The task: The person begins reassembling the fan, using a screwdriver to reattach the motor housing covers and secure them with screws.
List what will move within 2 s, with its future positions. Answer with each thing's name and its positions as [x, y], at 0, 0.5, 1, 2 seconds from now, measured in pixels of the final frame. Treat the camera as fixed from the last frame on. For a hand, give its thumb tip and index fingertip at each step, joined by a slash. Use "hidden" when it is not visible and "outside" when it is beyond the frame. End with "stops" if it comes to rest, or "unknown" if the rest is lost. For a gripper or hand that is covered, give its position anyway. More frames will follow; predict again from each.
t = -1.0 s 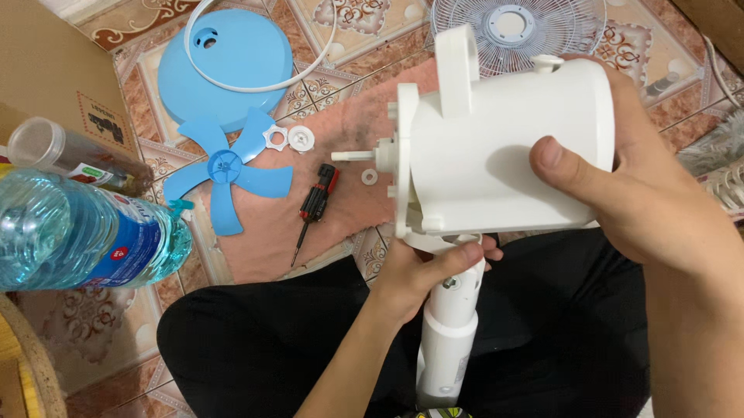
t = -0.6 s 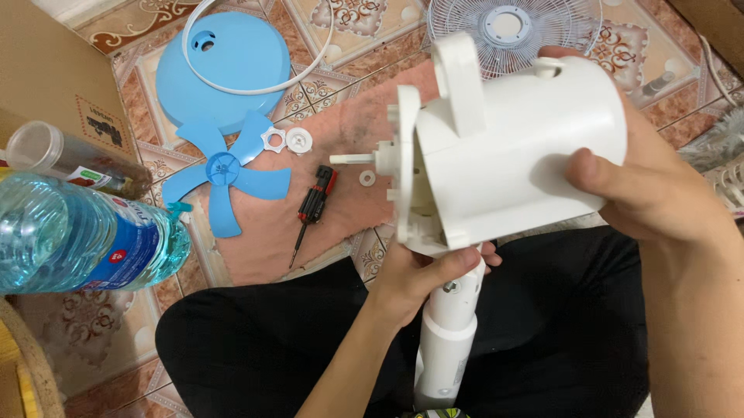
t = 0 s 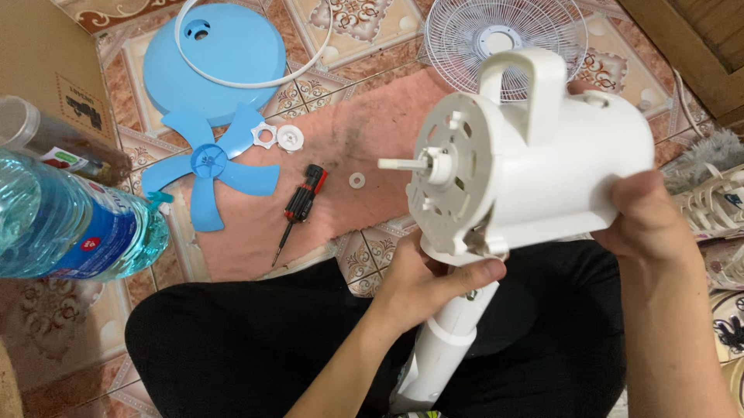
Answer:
white motor housing cover: [560, 160] [536, 162] [524, 173] [498, 217]
white fan body with pole and motor shaft: [456, 267] [448, 259] [455, 258] [444, 298]
left hand: [498, 276]/[495, 251] [482, 263]/[402, 188] [471, 260]/[427, 182] [408, 226]/[418, 138]
right hand: [646, 187]/[575, 105] [574, 182]/[542, 137] [559, 206]/[540, 143] [515, 276]/[565, 155]

